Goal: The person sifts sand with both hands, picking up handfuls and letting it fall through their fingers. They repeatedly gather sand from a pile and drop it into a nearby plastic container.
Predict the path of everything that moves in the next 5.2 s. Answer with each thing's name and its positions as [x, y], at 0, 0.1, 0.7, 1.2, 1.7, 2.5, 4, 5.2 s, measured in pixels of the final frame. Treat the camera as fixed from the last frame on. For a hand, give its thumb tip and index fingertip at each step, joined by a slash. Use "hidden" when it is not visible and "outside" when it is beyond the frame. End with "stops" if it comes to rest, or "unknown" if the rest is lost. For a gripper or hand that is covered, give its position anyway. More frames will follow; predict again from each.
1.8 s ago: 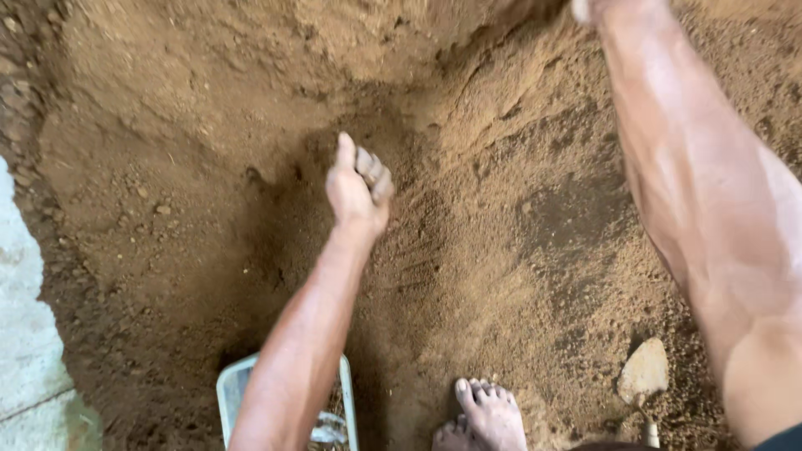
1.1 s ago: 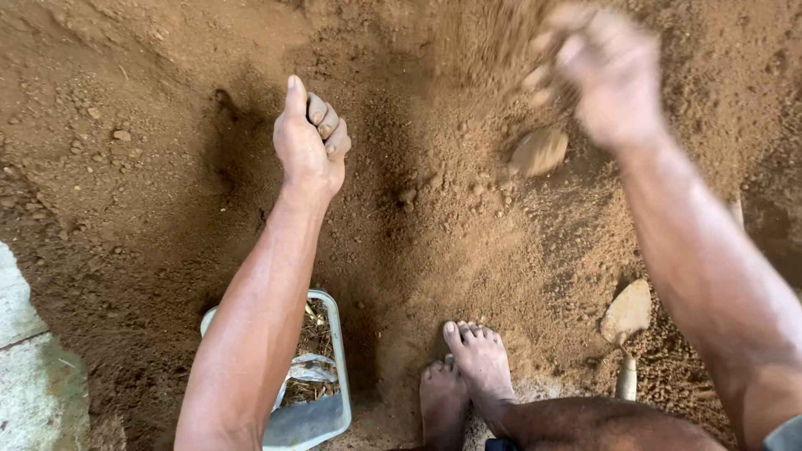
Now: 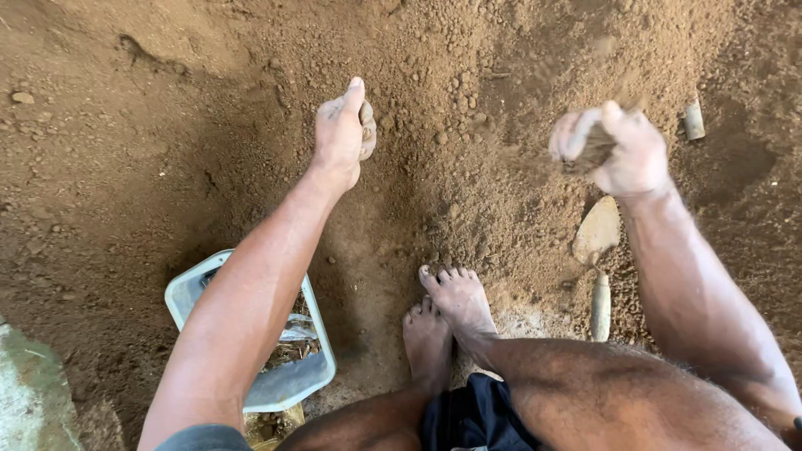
left hand: [357, 81]/[362, 117] [362, 89]/[364, 124] [366, 112]/[372, 143] [383, 148]/[387, 173] [412, 184]/[418, 210] [415, 186]/[420, 208] [428, 196]/[435, 217] [435, 200]/[442, 220]
right hand: [445, 294]/[429, 272] [444, 298]/[428, 278] [444, 294]/[428, 273] [455, 241]/[446, 226] [504, 167]/[507, 168] [505, 166]/[494, 169] [511, 257]/[509, 261] [499, 252]/[499, 250]

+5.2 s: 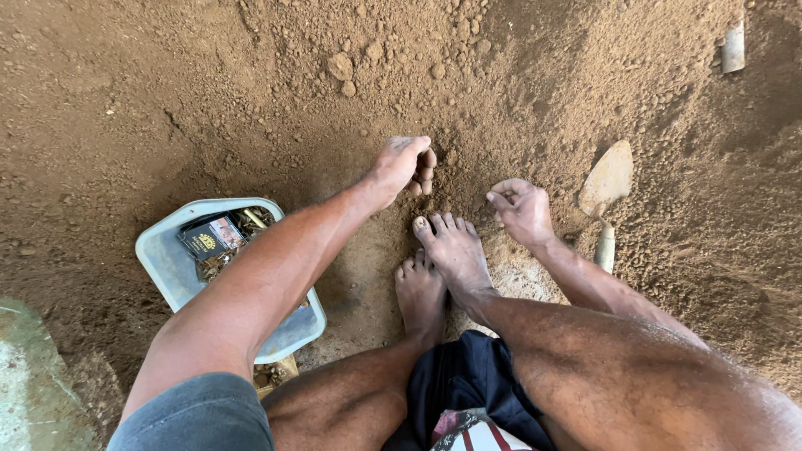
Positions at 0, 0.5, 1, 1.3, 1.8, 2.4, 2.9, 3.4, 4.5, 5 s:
bunch of small twigs and dry debris: hidden hidden hidden hidden hidden hidden hidden hidden [385, 133] [399, 121]
left hand: [424, 139]/[431, 163] [448, 151]/[459, 180] [437, 152]/[438, 176] [439, 153]/[440, 176] [431, 155]/[436, 177] [342, 113]/[350, 145] [317, 114]/[354, 140] [353, 110]/[369, 143] [378, 97]/[397, 124] [397, 85]/[411, 115]
right hand: [491, 197]/[491, 196] [488, 193]/[483, 187] [487, 207]/[488, 205] [503, 195]/[500, 197] [484, 192]/[482, 189] [329, 81]/[326, 76] [352, 115]/[345, 122] [373, 27]/[367, 30] [420, 66]/[405, 63] [443, 28]/[438, 33]

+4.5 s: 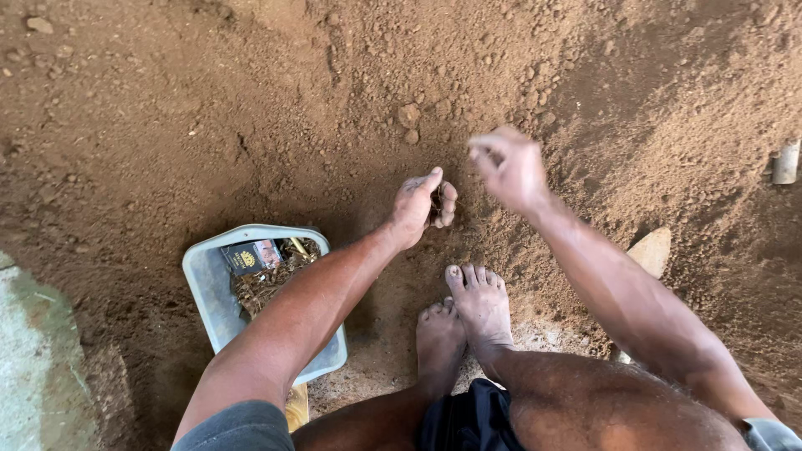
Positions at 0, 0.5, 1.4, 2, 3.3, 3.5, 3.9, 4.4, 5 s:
bunch of small twigs and dry debris: [436, 202] [452, 194] [434, 153] [425, 143] [457, 173] [465, 174] [486, 180] [529, 186] [525, 183]
left hand: [436, 169]/[449, 196] [456, 163]/[465, 192] [430, 114]/[443, 139] [424, 105]/[433, 133] [468, 135]/[467, 166] [476, 137]/[475, 168] [501, 147]/[498, 177] [545, 154]/[542, 184] [539, 152]/[539, 182]
right hand: [480, 151]/[467, 146] [506, 121]/[501, 124] [486, 9]/[474, 14] [482, 103]/[517, 50] [461, 315]/[453, 290] stops

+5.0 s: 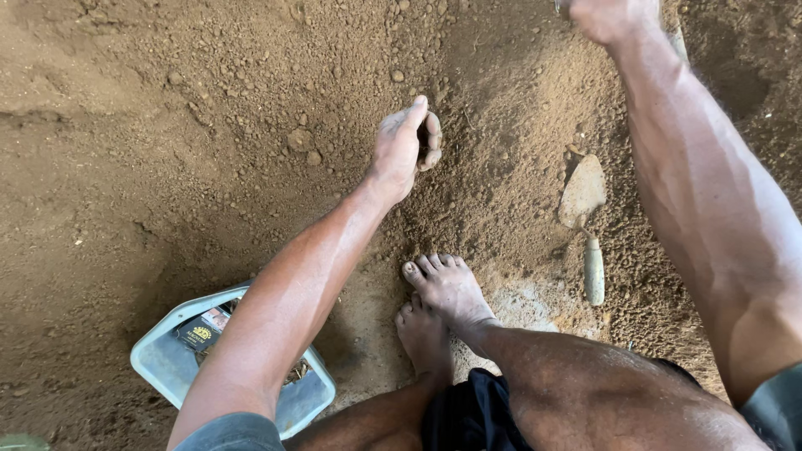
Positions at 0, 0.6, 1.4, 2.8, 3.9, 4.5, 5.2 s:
bunch of small twigs and dry debris: [422, 138] [419, 137] [424, 141] [396, 169] [445, 186] [465, 196] [421, 190]
left hand: [421, 102]/[434, 132] [416, 102]/[429, 131] [413, 103]/[447, 124] [387, 139]/[411, 157] [446, 152]/[461, 177] [469, 160]/[482, 185] [423, 155]/[436, 178]

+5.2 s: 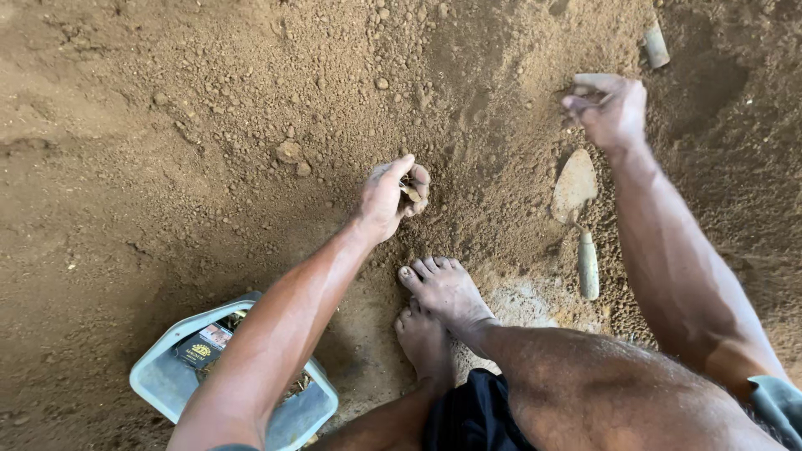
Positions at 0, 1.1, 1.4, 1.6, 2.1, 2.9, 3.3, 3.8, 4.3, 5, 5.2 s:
bunch of small twigs and dry debris: [409, 192] [413, 191] [407, 189] [391, 188] [376, 192] [352, 195] [352, 201] [363, 184] [372, 175] [316, 207] [242, 281]
left hand: [408, 156]/[422, 179] [414, 158]/[428, 180] [406, 155]/[420, 177] [388, 154]/[404, 177] [371, 156]/[389, 177] [344, 161]/[362, 180] [345, 167]/[362, 187] [355, 150]/[373, 170] [364, 141]/[383, 160] [298, 176]/[321, 182] [218, 251]/[252, 263]
right hand: [421, 290]/[405, 270] [422, 289]/[406, 270] [424, 290]/[409, 268] [420, 288]/[408, 268] [422, 296]/[404, 275] [455, 207]/[438, 209] [427, 135]/[427, 140] outside outside [308, 193]/[309, 190] [261, 253]/[267, 248]

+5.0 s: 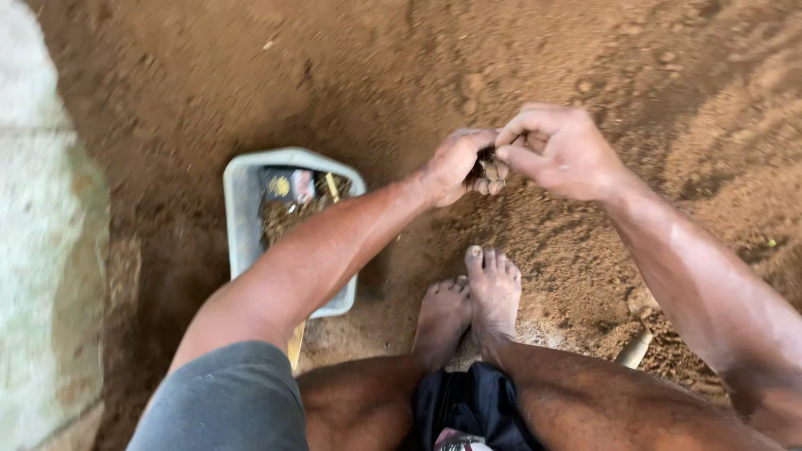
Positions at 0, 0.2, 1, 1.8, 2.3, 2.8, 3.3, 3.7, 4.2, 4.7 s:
bunch of small twigs and dry debris: [485, 165] [394, 172] hidden hidden hidden hidden hidden hidden hidden hidden
left hand: [495, 132]/[509, 151] [404, 135]/[414, 165] [293, 136]/[310, 140] [477, 140]/[477, 145] [505, 149]/[500, 149] [539, 161]/[533, 166] [539, 171]/[536, 175] [540, 169]/[537, 175] [546, 169]/[540, 177] [532, 172]/[526, 177]
right hand: [507, 151]/[507, 149] [440, 164]/[442, 164] [316, 312]/[303, 280] [631, 136]/[661, 144] [489, 310]/[493, 271] [465, 293]/[466, 271] [465, 292]/[465, 271] [464, 297]/[463, 273] [695, 185]/[683, 189] [676, 174]/[667, 180]

